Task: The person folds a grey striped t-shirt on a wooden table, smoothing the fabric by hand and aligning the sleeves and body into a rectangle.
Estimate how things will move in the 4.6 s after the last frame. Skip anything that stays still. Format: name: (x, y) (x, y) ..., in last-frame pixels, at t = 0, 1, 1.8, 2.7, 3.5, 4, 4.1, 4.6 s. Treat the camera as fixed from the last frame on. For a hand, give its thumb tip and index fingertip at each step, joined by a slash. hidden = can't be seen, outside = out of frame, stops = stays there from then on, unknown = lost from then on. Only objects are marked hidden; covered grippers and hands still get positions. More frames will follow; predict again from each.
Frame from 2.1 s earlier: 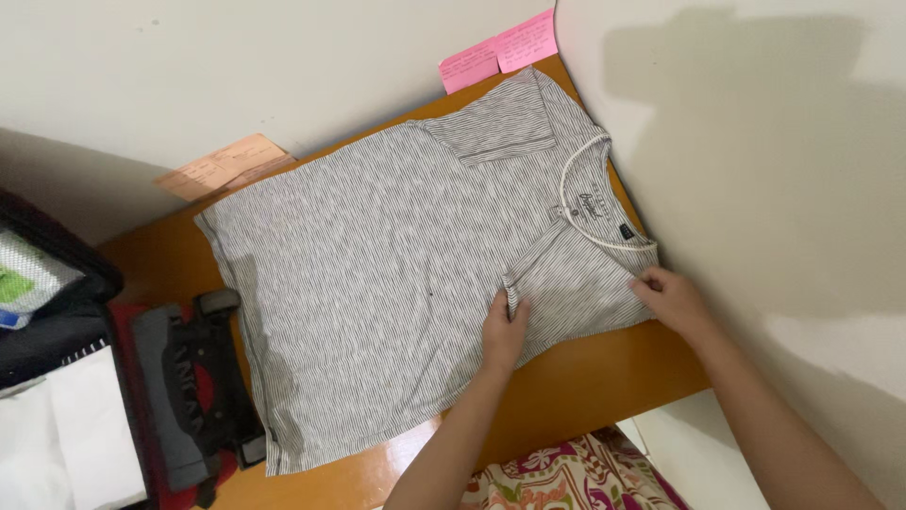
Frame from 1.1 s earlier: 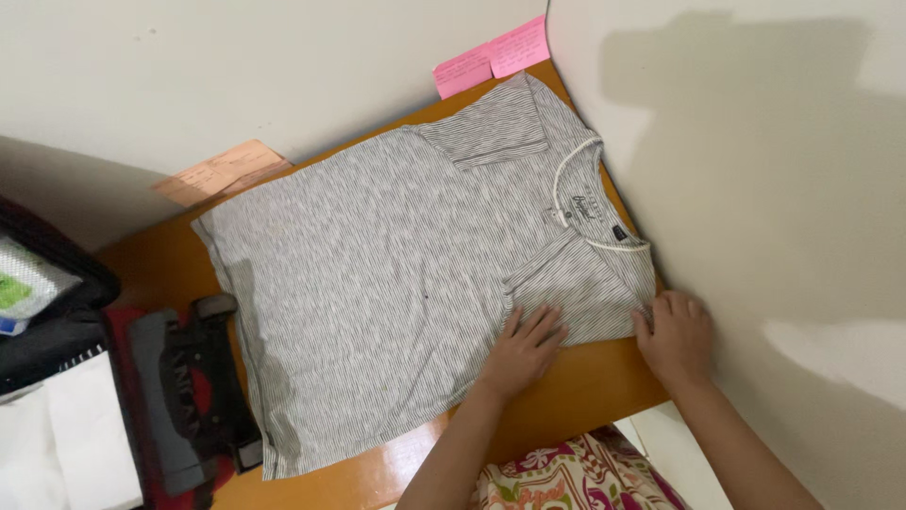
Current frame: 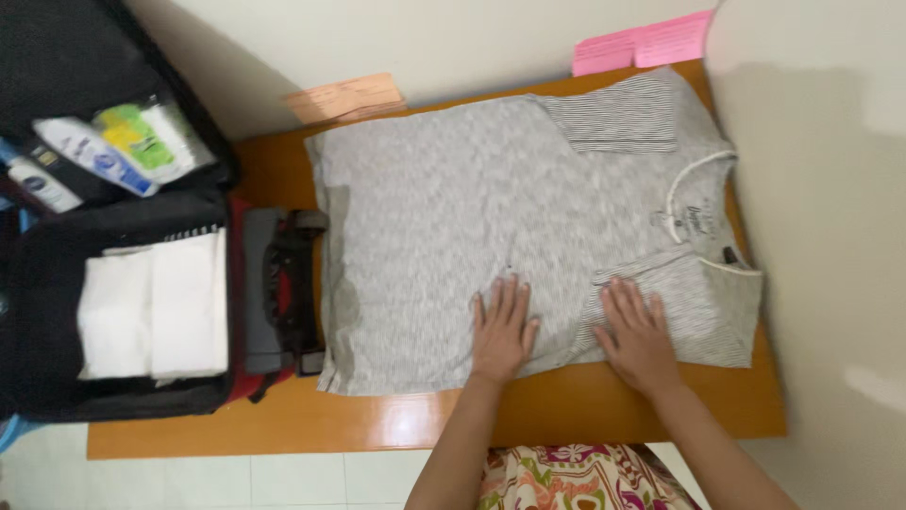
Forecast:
grey striped t-shirt: (521, 238) (521, 238) (512, 238) (512, 236) (522, 231) (515, 210) (516, 207) (518, 202)
left hand: (535, 320)/(523, 284) (373, 302)/(352, 281) (333, 286)/(325, 287) (449, 386)/(452, 352) (392, 360)/(403, 338) (354, 320)/(359, 304) (347, 305)/(346, 297) (324, 275)/(316, 276)
right hand: (594, 330)/(605, 289) (433, 343)/(430, 301) (421, 370)/(412, 327) (588, 355)/(594, 312) (690, 333)/(661, 299) (701, 268)/(695, 255) (706, 252)/(705, 243) (737, 230)/(742, 233)

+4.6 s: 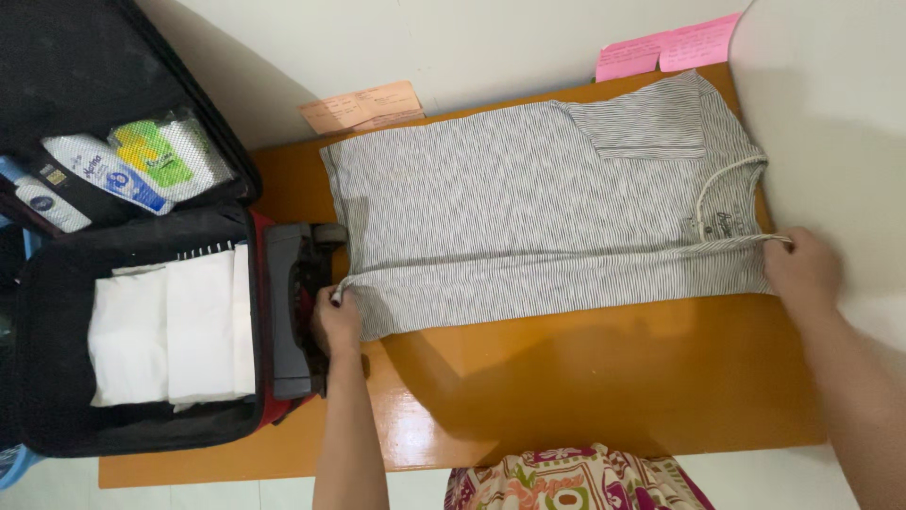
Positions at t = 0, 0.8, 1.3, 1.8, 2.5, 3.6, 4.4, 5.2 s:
grey striped t-shirt: (546, 213) (552, 215) (530, 217) (528, 218) (532, 215) (538, 212) (543, 213) (564, 214)
left hand: (347, 288)/(338, 288) (353, 287)/(345, 300) (337, 283)/(334, 290) (329, 289)/(329, 295) (382, 316)/(360, 294) (513, 247)/(513, 245) (567, 233)/(563, 232) (625, 273)/(632, 253)
right hand: (774, 242)/(778, 245) (647, 261)/(644, 244) (435, 343)/(418, 316) (439, 350)/(421, 320) (456, 357)/(442, 325) (527, 330)/(527, 289) (575, 325)/(586, 279) (640, 312)/(665, 273)

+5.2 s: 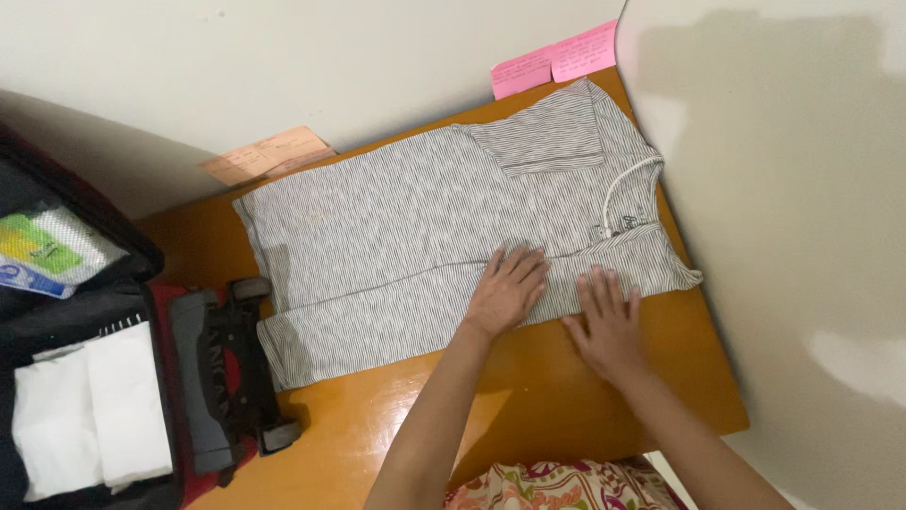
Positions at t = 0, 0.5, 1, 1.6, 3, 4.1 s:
grey striped t-shirt: (462, 235) (462, 235) (462, 235) (449, 266) (401, 273) (447, 264)
left hand: (541, 283)/(545, 263) (546, 326)/(544, 284) (449, 360)/(431, 326) (426, 371)/(425, 355) (288, 386)/(288, 376) (313, 408)/(308, 411)
right hand: (564, 319)/(582, 276) (639, 305)/(661, 265) (599, 310)/(582, 286) (616, 318)/(599, 295) (348, 406)/(330, 377) (346, 405)/(328, 374)

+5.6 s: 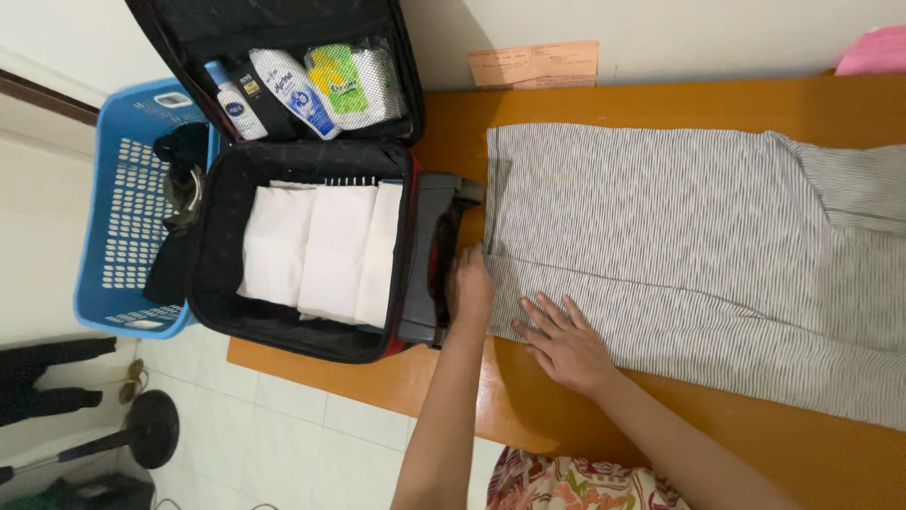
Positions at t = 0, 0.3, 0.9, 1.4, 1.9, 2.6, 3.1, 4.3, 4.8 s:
grey striped t-shirt: (722, 264) (721, 261) (720, 259) (719, 259) (722, 261) (724, 259) (747, 258) (734, 261) (747, 255)
left hand: (481, 267)/(478, 245) (489, 243)/(482, 243) (512, 253)/(496, 245) (510, 253)/(499, 241) (506, 246)/(492, 238) (499, 237)/(494, 219) (535, 264)/(527, 231) (696, 181)/(684, 150) (806, 148)/(838, 105)
right hand: (528, 349)/(515, 322) (526, 352)/(515, 321) (524, 349)/(513, 320) (525, 349)/(514, 320) (526, 351)/(515, 321) (526, 353)/(516, 322) (708, 332)/(728, 293) outside outside

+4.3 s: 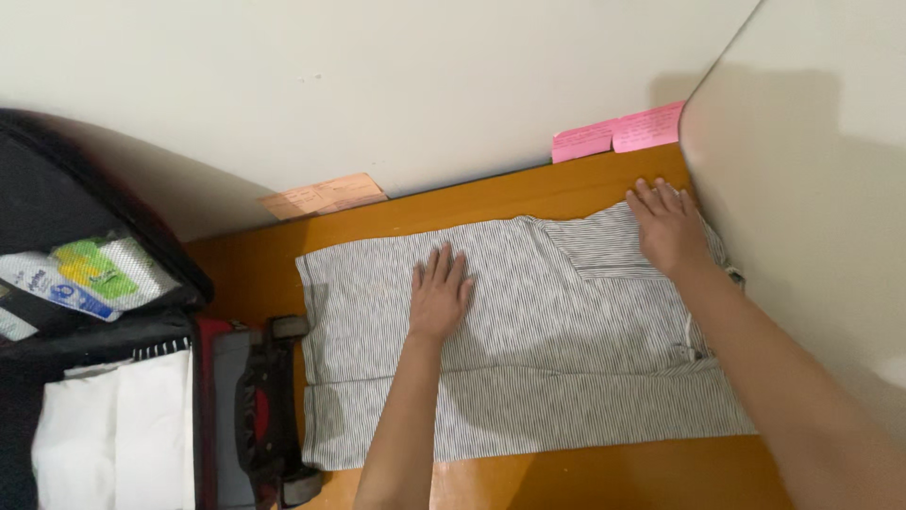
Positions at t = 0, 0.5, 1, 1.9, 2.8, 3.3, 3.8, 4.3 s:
grey striped t-shirt: (518, 340) (528, 331) (535, 335) (525, 368) (514, 373) (502, 377) (490, 390) (495, 395)
left hand: (472, 278)/(459, 253) (543, 232)/(549, 197) (559, 273)/(558, 263) (570, 343)/(583, 328) (390, 283)/(398, 254) (336, 354)/(323, 338) (318, 394)/(313, 368) (319, 362)/(316, 339)
right hand: (647, 221)/(633, 191) (660, 192)/(657, 188) (726, 265)/(727, 250) (720, 358)/(708, 341) (479, 320)/(475, 301) (497, 325)/(492, 314) (492, 366)/(494, 361) (461, 336)/(459, 325)

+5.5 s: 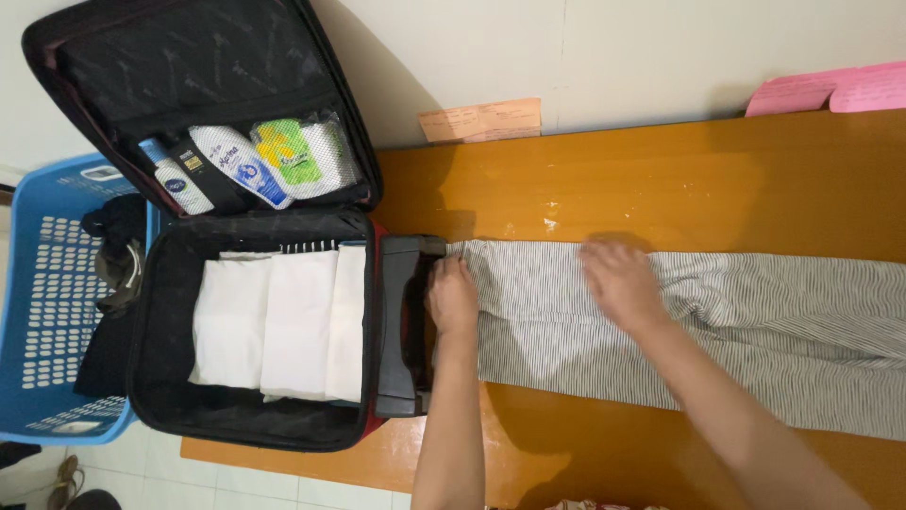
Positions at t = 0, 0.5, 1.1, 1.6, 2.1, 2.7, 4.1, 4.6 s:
left hand: (465, 260)/(460, 262) (465, 261)/(455, 264) (463, 249)/(456, 251) (462, 247)/(458, 248) (465, 296)/(463, 307) (472, 297)/(471, 301) (458, 265)/(461, 265) (460, 276)/(449, 260)
right hand: (586, 271)/(583, 253) (516, 306)/(513, 269) (515, 304)/(511, 268) (517, 303)/(513, 270) (517, 303)/(517, 266) (491, 307)/(467, 267) (556, 292)/(564, 259) (564, 295)/(579, 254)

